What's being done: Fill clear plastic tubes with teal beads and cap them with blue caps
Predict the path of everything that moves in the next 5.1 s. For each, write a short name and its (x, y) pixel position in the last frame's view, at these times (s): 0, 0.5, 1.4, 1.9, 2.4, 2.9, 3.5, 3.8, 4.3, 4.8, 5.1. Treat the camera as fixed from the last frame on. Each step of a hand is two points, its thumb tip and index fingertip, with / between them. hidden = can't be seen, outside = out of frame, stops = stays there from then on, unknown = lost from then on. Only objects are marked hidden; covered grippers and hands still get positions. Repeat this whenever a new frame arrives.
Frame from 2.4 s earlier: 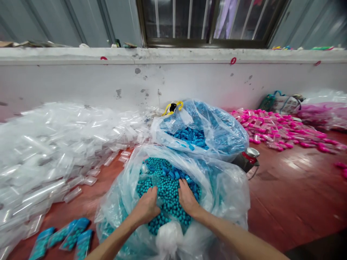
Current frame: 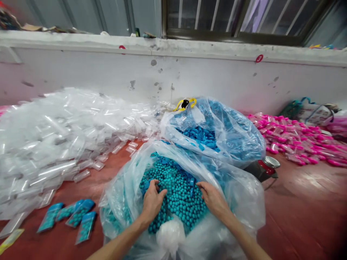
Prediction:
clear plastic tube of teal beads: hidden (169, 193) (164, 195) (168, 198) (168, 201) (169, 207) (168, 204) (168, 201) (171, 209) (98, 210) (93, 213)
blue cap: hidden hidden (176, 190) (171, 187) (171, 192) (172, 198) (171, 196) (170, 192) (171, 197) (101, 202) (94, 204)
left hand: (165, 189)/(160, 182) (172, 191)/(172, 189) (168, 195)/(168, 190) (172, 196)/(171, 188) (173, 198)/(171, 184) (174, 202)/(175, 190) (172, 198)/(172, 190) (173, 198)/(171, 183) (174, 201)/(175, 196) (100, 202)/(99, 193) (134, 195)/(137, 189)
right hand: (200, 187)/(193, 184) (193, 195)/(187, 196) (181, 193)/(175, 186) (175, 190)/(171, 191) (177, 198)/(179, 208) (180, 201)/(187, 215) (180, 192)/(178, 178) (166, 219)/(169, 183) (158, 222)/(170, 191) (150, 189)/(146, 188) (160, 195)/(155, 185)

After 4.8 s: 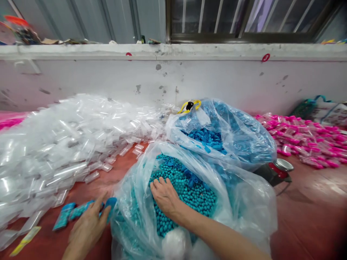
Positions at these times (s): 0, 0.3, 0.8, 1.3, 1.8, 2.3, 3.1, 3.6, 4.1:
clear plastic tube of teal beads: hidden hidden hidden (177, 188) (169, 194) (171, 196) (175, 204) (176, 206) (178, 211)
blue cap: hidden hidden hidden hidden hidden (183, 189) (177, 199) (177, 200) (178, 202)
left hand: (111, 202)/(109, 194) (143, 196)/(145, 190) (181, 188)/(178, 182) (181, 188)/(180, 188) (175, 187)/(172, 189) (176, 195)/(174, 192) (182, 202)/(183, 189) (181, 202)/(183, 194) (180, 205)/(183, 197)
right hand: (157, 191)/(154, 190) (167, 197)/(163, 186) (199, 203)/(195, 191) (200, 203)/(191, 192) (205, 225)/(195, 217) (192, 192)/(191, 192) (187, 203)/(192, 210) (185, 204)/(192, 212) (184, 206)/(191, 214)

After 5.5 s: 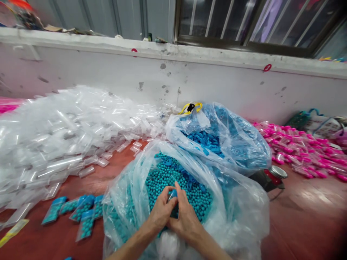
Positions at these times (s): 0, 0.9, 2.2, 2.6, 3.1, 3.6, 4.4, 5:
clear plastic tube of teal beads: (173, 207) (101, 188) stops
blue cap: (173, 194) (101, 183) stops
clear plastic tube of teal beads: hidden (174, 186) (171, 192) (172, 196) (172, 200) (170, 203) (173, 207) (141, 196)
blue cap: hidden hidden (178, 186) (175, 188) (175, 192) (173, 195) (172, 195) (145, 188)
left hand: (178, 196)/(178, 192) (174, 189)/(176, 185) (177, 193)/(175, 190) (178, 194)/(176, 186) (177, 195)/(176, 186) (176, 197)/(175, 191) (177, 197)/(176, 190) (146, 191)/(147, 183)
right hand: (166, 221)/(173, 187) (180, 187)/(177, 189) (180, 191)/(176, 184) (180, 188)/(174, 185) (180, 193)/(174, 191) (182, 196)/(177, 189) (167, 216)/(170, 190) (178, 202)/(175, 189)

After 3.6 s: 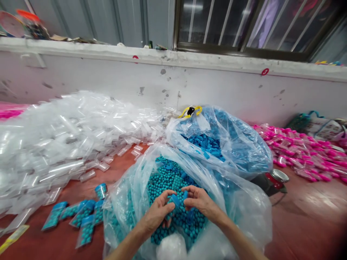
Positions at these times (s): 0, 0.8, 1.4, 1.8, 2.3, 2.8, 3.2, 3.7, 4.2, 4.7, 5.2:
clear plastic tube of teal beads: (171, 208) (174, 213) (142, 201) (92, 213) stops
blue cap: (174, 200) (173, 200) (146, 193) (91, 205) stops
clear plastic tube of teal beads: (177, 183) (177, 183) (177, 183) (177, 183) (178, 183) (181, 181) (174, 193) (176, 202) (174, 208) (179, 207) (176, 211)
blue cap: hidden hidden hidden hidden hidden hidden (185, 194) (179, 194) (176, 200) (178, 199) (177, 202)
left hand: (177, 203)/(176, 196) (178, 202)/(177, 195) (147, 196)/(148, 187) (161, 185)/(160, 178) (182, 186)/(178, 180) (183, 186)/(182, 183) (179, 190)/(177, 190) (181, 198)/(180, 194) (180, 200)/(178, 194) (184, 199)/(180, 191) (181, 204)/(178, 195)
right hand: (183, 202)/(178, 194) (169, 222)/(171, 195) (179, 208)/(176, 194) (195, 204)/(189, 203) (192, 218)/(189, 210) (191, 205)/(186, 203) (192, 197)/(185, 194) (185, 195)/(178, 192) (180, 211)/(175, 200) (176, 219)/(178, 195) (188, 197)/(185, 193)

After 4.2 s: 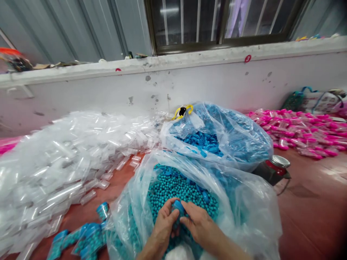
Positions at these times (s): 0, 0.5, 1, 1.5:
right hand: (184, 219)/(177, 208) (181, 228)/(181, 201) (189, 203)/(187, 197) (175, 235)/(174, 191)

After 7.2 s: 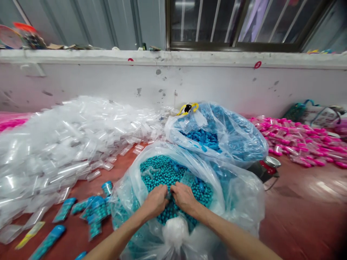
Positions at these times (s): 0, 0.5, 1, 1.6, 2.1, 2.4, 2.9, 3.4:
clear plastic tube: (169, 192) (170, 198) (170, 202) (171, 196) (172, 194) (172, 194) hidden hidden
left hand: (165, 201)/(168, 196) (167, 208)/(170, 198) (166, 207)/(170, 197) (168, 203)/(171, 193) (165, 205)/(171, 189) (170, 206)/(171, 185) (169, 203)/(172, 189) (154, 193)/(155, 186)
right hand: (173, 192)/(172, 194) (186, 188)/(182, 187) (182, 186)/(179, 185) (188, 185)/(183, 183) (177, 188)/(173, 190) (179, 181)/(172, 178) (164, 184)/(165, 174) (186, 173)/(183, 169)

